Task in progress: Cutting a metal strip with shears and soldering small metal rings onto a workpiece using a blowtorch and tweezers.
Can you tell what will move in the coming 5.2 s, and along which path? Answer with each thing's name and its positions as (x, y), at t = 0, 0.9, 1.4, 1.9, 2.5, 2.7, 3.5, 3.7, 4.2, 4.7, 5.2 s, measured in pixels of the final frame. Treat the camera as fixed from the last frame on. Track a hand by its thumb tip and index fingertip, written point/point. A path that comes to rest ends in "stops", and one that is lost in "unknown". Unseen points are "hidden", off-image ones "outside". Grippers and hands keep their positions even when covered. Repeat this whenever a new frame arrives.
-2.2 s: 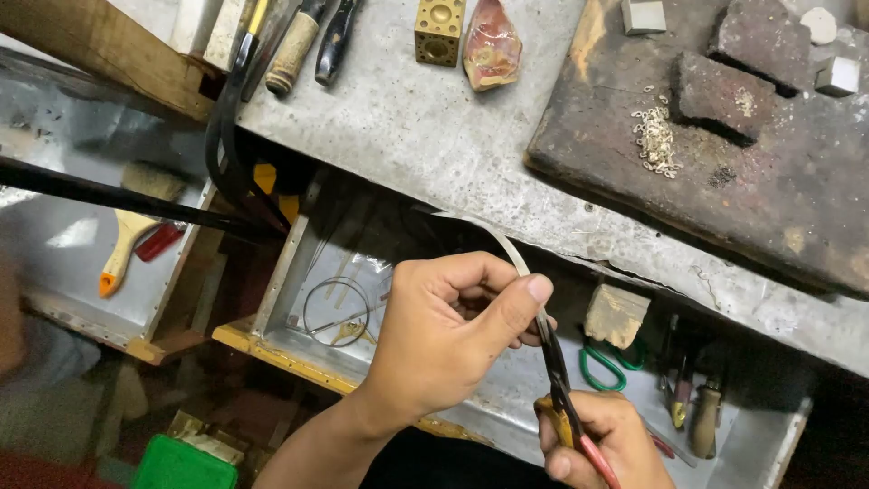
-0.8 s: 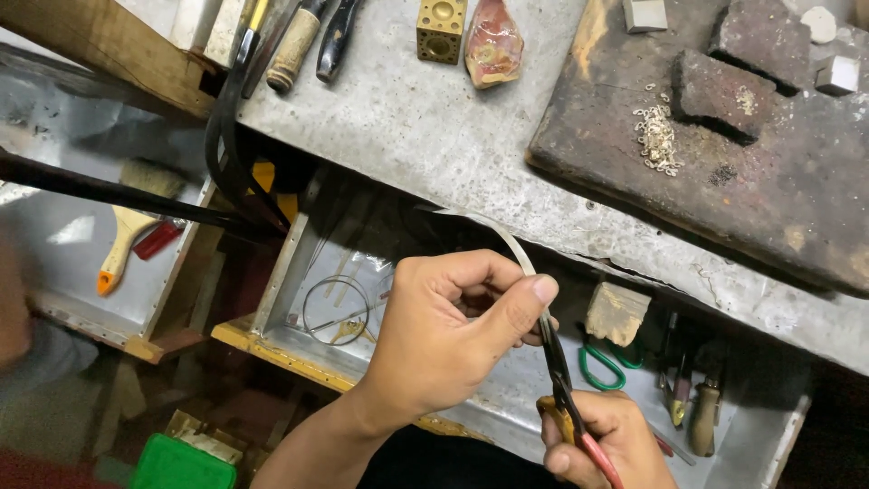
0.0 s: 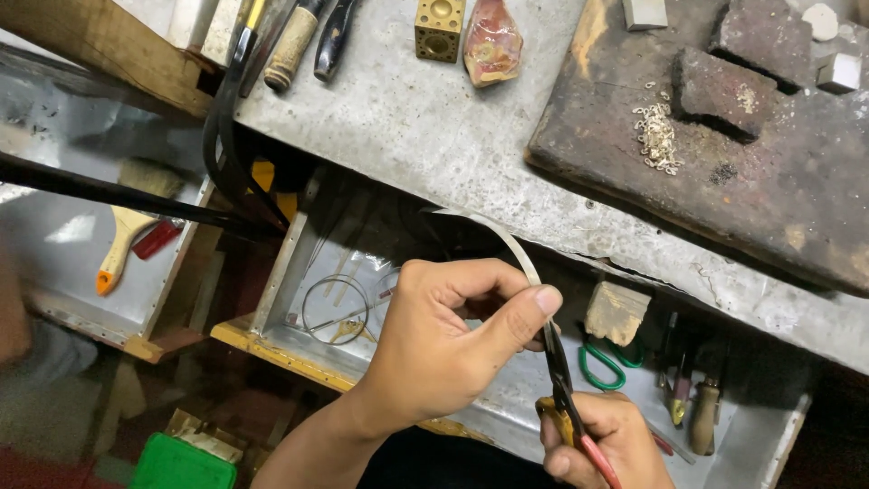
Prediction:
left hand: (554, 293)/(540, 333) (552, 292)/(538, 331) (552, 292)/(534, 331) (535, 276)/(531, 320) (541, 277)/(534, 318) (540, 277)/(530, 318) (540, 281)/(528, 316) (540, 283)/(528, 318) (541, 285)/(527, 320) (551, 292)/(539, 326) (555, 288)/(543, 327)

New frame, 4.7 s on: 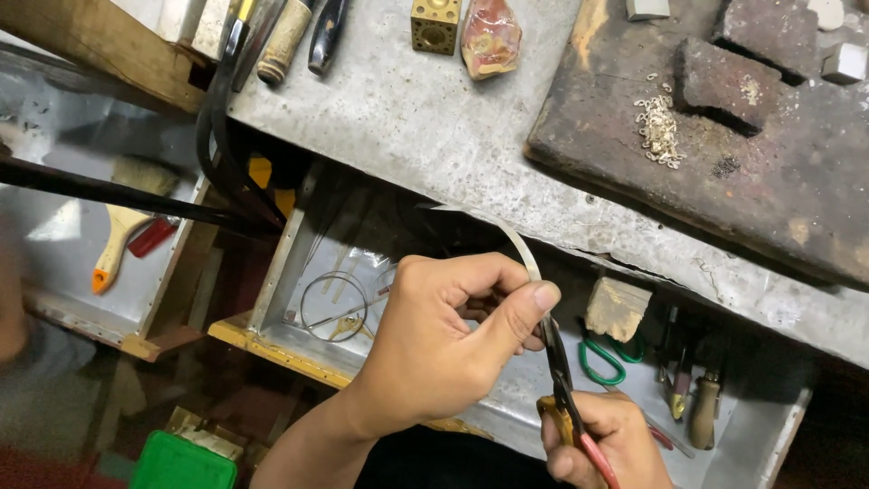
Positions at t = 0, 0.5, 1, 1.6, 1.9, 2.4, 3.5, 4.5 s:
thin silver metal strip: (523, 250) (526, 248) (524, 246) (504, 256) (494, 292) (484, 280) (576, 112) outside
shears with red and yellow handles: (565, 391) (565, 389) (565, 384) (703, 363) (712, 348) (756, 352) outside (842, 248)
left hand: (552, 292)/(539, 327) (556, 288)/(543, 328) (552, 286)/(538, 325) (558, 293)/(548, 289) (578, 342)/(568, 342) (633, 338)/(652, 333) (804, 5)/(802, 19) outside
right hand: (545, 449)/(559, 462) (542, 443)/(558, 456) (536, 431)/(566, 452) (586, 389)/(606, 385) (587, 337)/(609, 352) (636, 346)/(672, 351) outside/(850, 94) (810, 273)/(775, 292)

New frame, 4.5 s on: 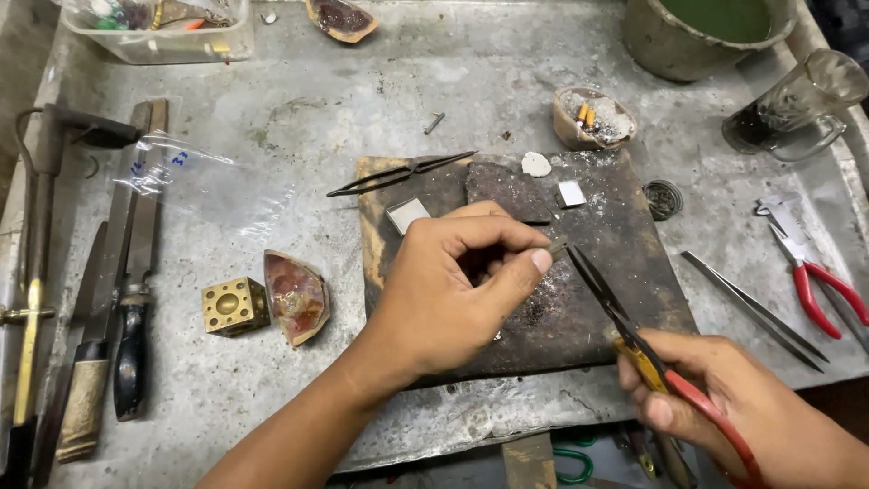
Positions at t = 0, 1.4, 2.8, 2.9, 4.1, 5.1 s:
thin silver metal strip: (554, 249) (536, 273) (532, 272) (532, 274) (403, 386) (408, 387)
shears with red and yellow handles: (644, 353) (626, 364) stops
left hand: (546, 256)/(551, 257) (528, 285)/(513, 308) (524, 286)/(509, 309) (524, 286)/(509, 313) (521, 285)/(509, 313) (524, 284)/(520, 316)
right hand: (632, 398)/(627, 402) (608, 410)/(644, 421) (615, 410)/(626, 422) (626, 415)/(629, 424) (615, 410)/(627, 423) (629, 408)/(637, 425)

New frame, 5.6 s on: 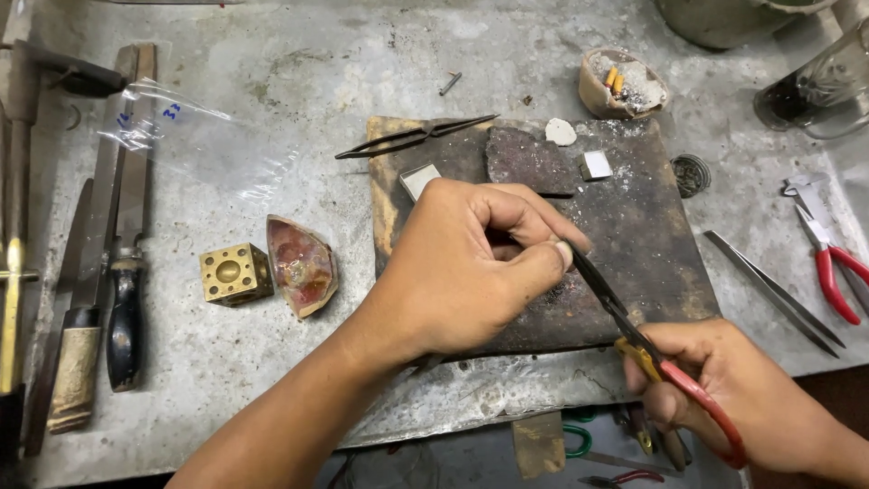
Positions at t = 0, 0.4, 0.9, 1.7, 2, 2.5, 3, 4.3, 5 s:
thin silver metal strip: (429, 364) (428, 356) (414, 359) (536, 194) (416, 366) (429, 375) (578, 252) stops
shears with red and yellow handles: (644, 348) (636, 329) (629, 301) (656, 311) (666, 328) (662, 355) (644, 349) stops
left hand: (556, 252)/(552, 285) (548, 241)/(535, 272) (516, 229)/(510, 251) (525, 212)/(546, 192) (561, 219)/(574, 215) (567, 262)/(584, 280) (562, 263)/(561, 288) (562, 264)/(556, 292) (560, 264)/(554, 292)
right hand: (630, 394)/(643, 401) (626, 370)/(646, 388) (616, 322)/(659, 377) (652, 341)/(675, 385) (671, 369)/(646, 383) (707, 367)/(638, 397) (622, 390)/(634, 394) (616, 391)/(631, 391) (625, 386)/(631, 393)

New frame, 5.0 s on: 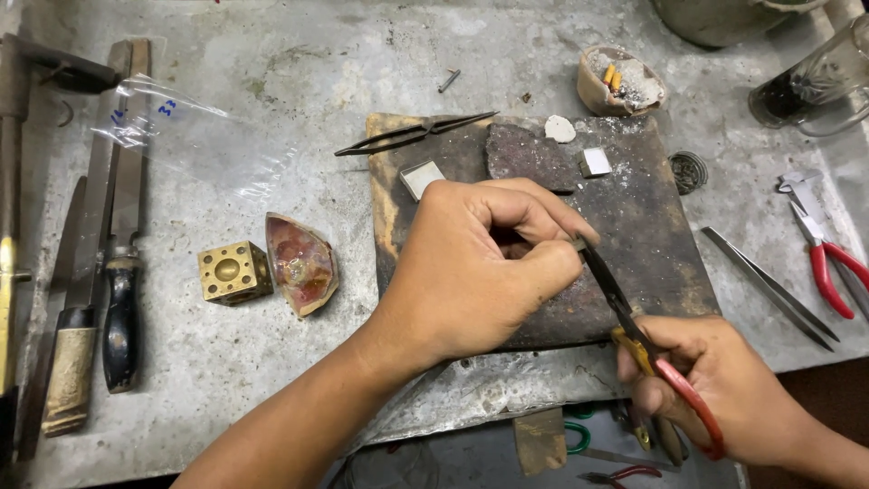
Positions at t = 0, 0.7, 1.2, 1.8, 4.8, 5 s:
thin silver metal strip: (578, 244) (579, 245) (576, 245) (574, 244) (549, 196) (558, 202)
shears with red and yellow handles: (642, 345) (643, 346) (643, 346) (644, 346) hidden (698, 349)
left hand: (563, 258)/(557, 286) (565, 260)/(552, 289) (563, 259)/(546, 291) (561, 254)/(550, 290) (537, 210)/(552, 208) (550, 216)/(557, 219)
right hand: (625, 380)/(631, 388) (634, 375)/(633, 392) (619, 374)/(633, 389) (631, 385)/(632, 390) (550, 479)/(525, 484) (686, 424)/(668, 419)

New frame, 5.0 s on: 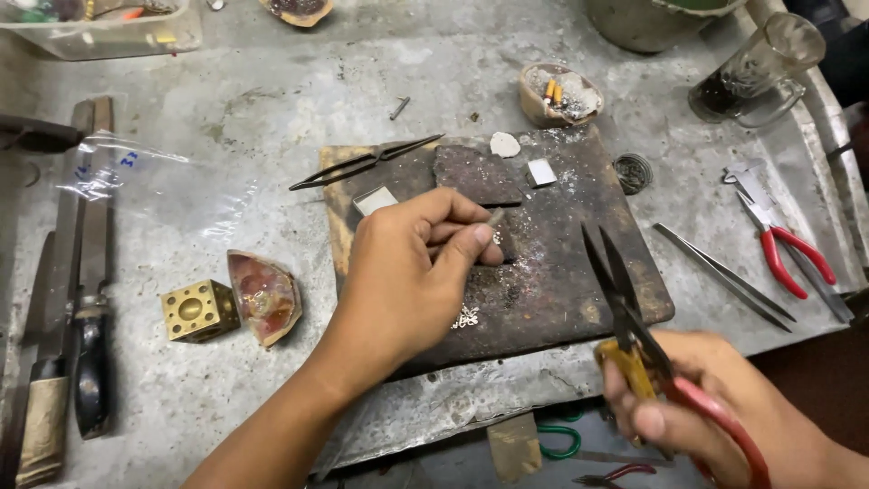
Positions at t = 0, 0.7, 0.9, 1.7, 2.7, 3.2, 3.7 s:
thin silver metal strip: (494, 217) (382, 396) (383, 396) (380, 397) (394, 364) (388, 373) (392, 375)
shears with red and yellow handles: (641, 345) (608, 344) (608, 346) (606, 347) (590, 318) (592, 304) (675, 395)
left hand: (488, 231)/(495, 233) (503, 263)/(502, 280) (502, 263)/(498, 284) (502, 269)/(488, 293) (476, 249)/(466, 262) (464, 244)/(442, 269) (467, 242)/(450, 263)
right hand: (630, 419)/(623, 415) (581, 382)/(598, 388) (581, 389)/(606, 396) (583, 396)/(604, 398) (569, 345)/(622, 385) (563, 325)/(634, 378) (658, 467)/(685, 449)

